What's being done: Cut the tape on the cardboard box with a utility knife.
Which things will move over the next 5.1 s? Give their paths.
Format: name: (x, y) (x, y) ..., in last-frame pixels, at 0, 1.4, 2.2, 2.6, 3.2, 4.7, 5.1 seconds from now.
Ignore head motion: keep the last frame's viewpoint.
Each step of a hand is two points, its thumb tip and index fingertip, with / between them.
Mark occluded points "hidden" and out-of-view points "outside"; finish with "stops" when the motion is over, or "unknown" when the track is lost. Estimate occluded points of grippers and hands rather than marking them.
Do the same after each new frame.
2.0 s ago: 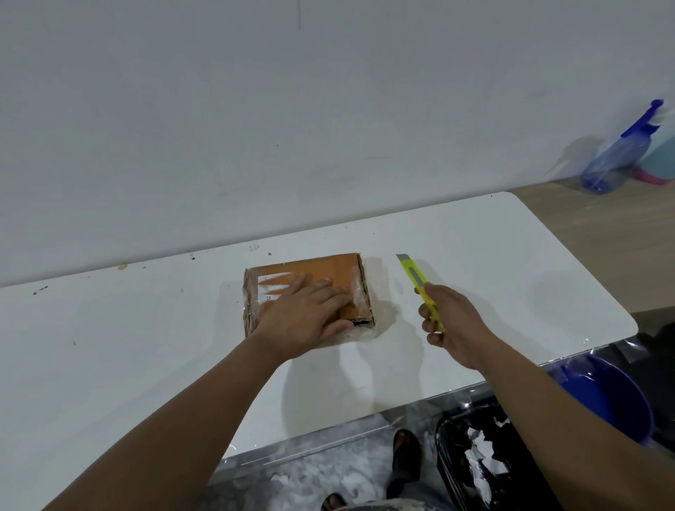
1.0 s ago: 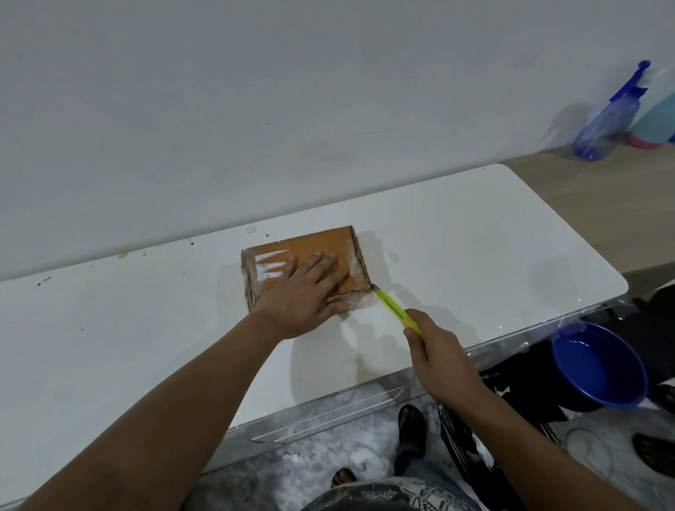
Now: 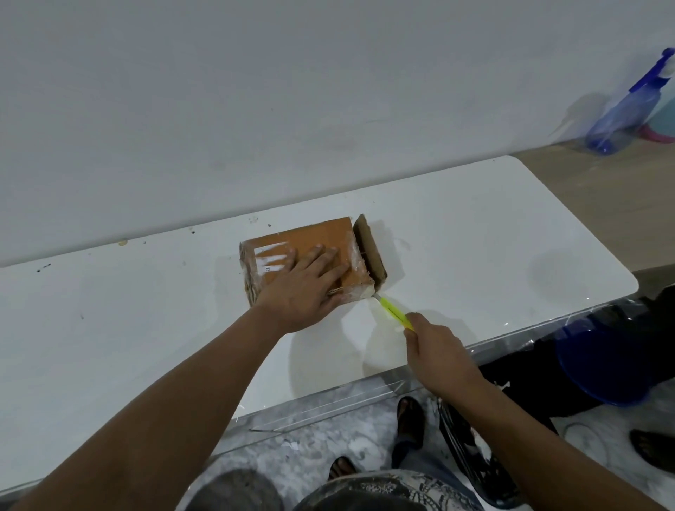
brown cardboard box: (308, 263) (300, 255) (299, 248) stops
yellow utility knife: (399, 315) (359, 253) (353, 316) (352, 311) (351, 307) (351, 315) (354, 307)
left hand: (344, 292)/(344, 261) (292, 283)/(270, 254) (298, 280)/(270, 250) (296, 280)/(272, 250) (294, 277)/(272, 249) (284, 275)/(268, 250) (281, 277)/(269, 251)
right hand: (407, 327)/(406, 321) (365, 266)/(361, 265) (362, 330)/(356, 319) (362, 328)/(359, 318) (361, 319)/(363, 320) (359, 328)/(366, 336) (361, 317)/(370, 330)

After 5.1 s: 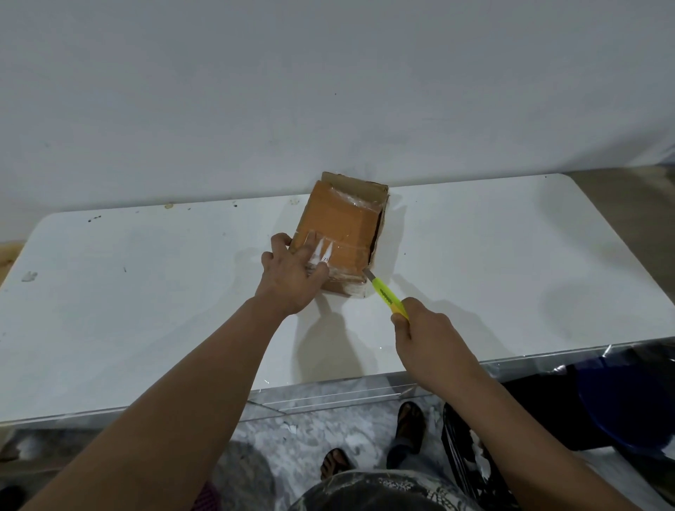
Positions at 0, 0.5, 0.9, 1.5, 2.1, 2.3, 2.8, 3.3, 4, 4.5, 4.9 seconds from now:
brown cardboard box: (341, 232) (342, 233) (340, 232) (361, 248) (372, 256) (373, 255) (372, 254) stops
yellow utility knife: (392, 301) (384, 307) (389, 328) (419, 297) (361, 277) (349, 268) (334, 258) (337, 268) (373, 280) (352, 276) (372, 294)
left hand: (323, 261)/(311, 234) (323, 261)/(313, 235) (322, 262)/(312, 234) (321, 263)/(306, 224) (349, 331)/(291, 254) (351, 327)/(292, 252) (353, 323)/(295, 254) (354, 320)/(293, 254) stops
right hand: (399, 312)/(406, 326) (390, 320)/(396, 327) (393, 344)/(400, 352) (420, 308)/(424, 319) (361, 278)/(354, 266) (348, 268)/(341, 258) (333, 261)/(326, 249) (342, 269)/(337, 276) (373, 277)/(362, 276) (355, 277)/(342, 273) (374, 291)/(372, 303)

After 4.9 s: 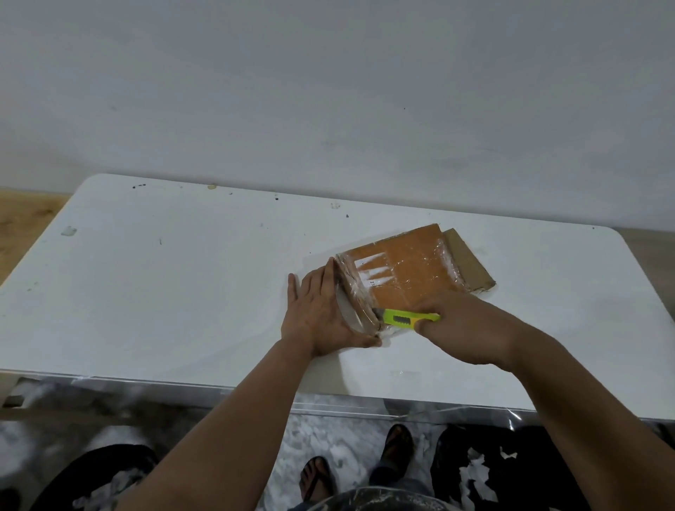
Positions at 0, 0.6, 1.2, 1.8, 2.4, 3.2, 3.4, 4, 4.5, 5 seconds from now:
brown cardboard box: (406, 274) (401, 270) (352, 261) (320, 263) (306, 274) stops
yellow utility knife: (411, 318) (426, 280) (399, 241) (435, 307) (414, 308) (415, 324) (442, 328) (448, 319) (455, 302) (465, 293)
left hand: (381, 335)/(330, 256) (371, 328)/(337, 265) (346, 304)/(350, 294) (364, 285)/(359, 282) stops
right hand: (414, 316)/(410, 328) (427, 287)/(422, 278) (404, 249)/(397, 237) (430, 314)/(425, 301) (412, 318)/(408, 301) (417, 334)/(412, 317) (435, 328)/(431, 337) (442, 330)/(435, 335) (460, 305)/(455, 307) (471, 296)/(466, 300)

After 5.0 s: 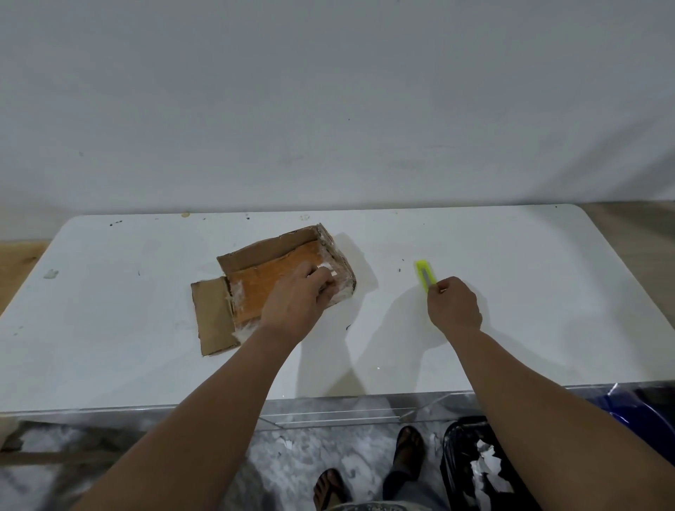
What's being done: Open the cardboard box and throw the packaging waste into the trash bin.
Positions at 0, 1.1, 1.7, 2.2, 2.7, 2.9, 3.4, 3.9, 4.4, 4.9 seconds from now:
brown cardboard box: (276, 284) (288, 279) (314, 274) (324, 287) (344, 300) (345, 300) (339, 314) (338, 315) (333, 310) (331, 307)
left hand: (330, 285)/(325, 283) (291, 298)/(277, 274) (314, 285)/(265, 261) (293, 274)/(302, 253) (314, 266)/(330, 249) (316, 275)/(304, 244) (292, 302)/(271, 262) (292, 299)/(261, 266) (312, 345)/(271, 283) (304, 345)/(277, 281)
right hand: (438, 287)/(435, 291) (355, 283)/(359, 267) (369, 277)/(391, 260) (364, 314)/(366, 309) (357, 327)/(349, 324) (357, 328)/(350, 321) (357, 358)/(352, 329) (352, 340)/(350, 296) (353, 309)/(350, 267) (366, 239)/(323, 217)

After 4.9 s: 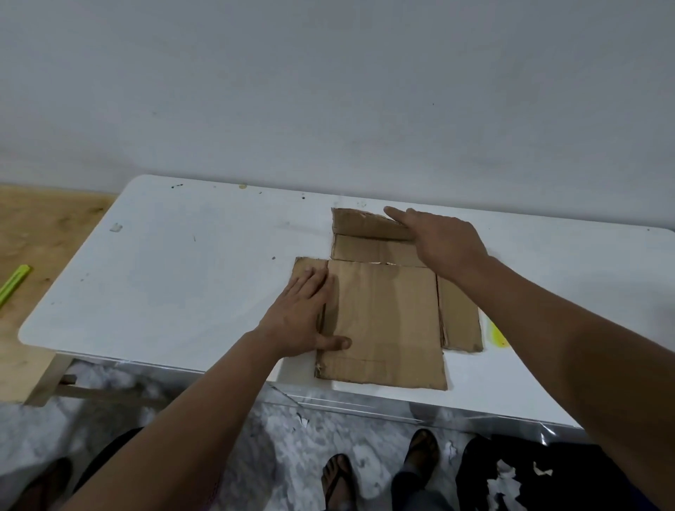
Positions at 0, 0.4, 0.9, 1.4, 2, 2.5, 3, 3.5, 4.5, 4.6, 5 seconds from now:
brown cardboard box: (383, 303) (379, 300) (379, 286) (375, 278) (376, 276) (377, 276) (372, 277) (373, 277) (376, 276) (376, 276) (388, 269)
left hand: (350, 338)/(329, 267) (349, 333)/(321, 260) (341, 301)/(342, 266) (356, 289)/(344, 268) (384, 294)/(379, 261) (386, 294)/(393, 264) (385, 294)/(385, 260) (317, 273)/(281, 246) (345, 280)/(326, 271) (348, 278)/(326, 272) (358, 264)/(345, 257)
right hand: (432, 237)/(389, 208) (401, 280)/(375, 260) (385, 300)/(379, 272) (398, 303)/(420, 278) (398, 303)/(439, 279) (439, 295)/(464, 279) (417, 295)/(399, 269) (409, 307)/(404, 267) (416, 310)/(404, 267) (415, 307)/(404, 266) (435, 282)/(442, 255)

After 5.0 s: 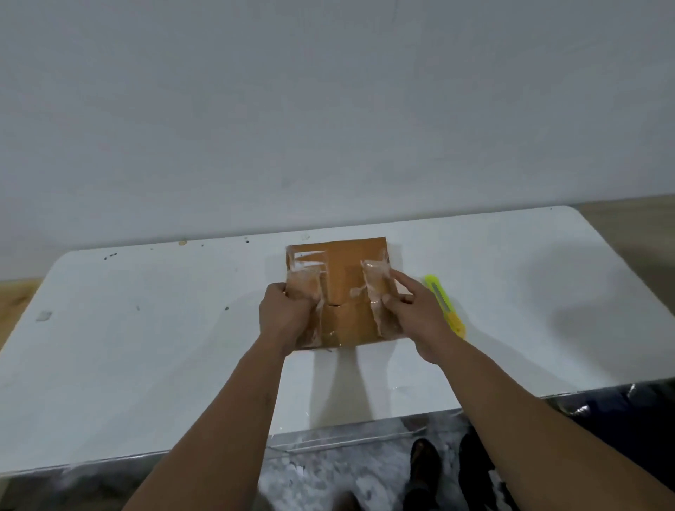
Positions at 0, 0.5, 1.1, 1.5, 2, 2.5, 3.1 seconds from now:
brown cardboard box: (341, 293) (522, 270) outside outside outside (521, 492) (555, 501)
left hand: (311, 295)/(298, 290) (492, 261)/(455, 233) outside outside/(612, 502) (531, 480)/(522, 481) (507, 493)/(503, 466) (537, 503)/(524, 490)
right hand: (385, 296)/(386, 270) (575, 298)/(586, 292) outside outside outside outside outside

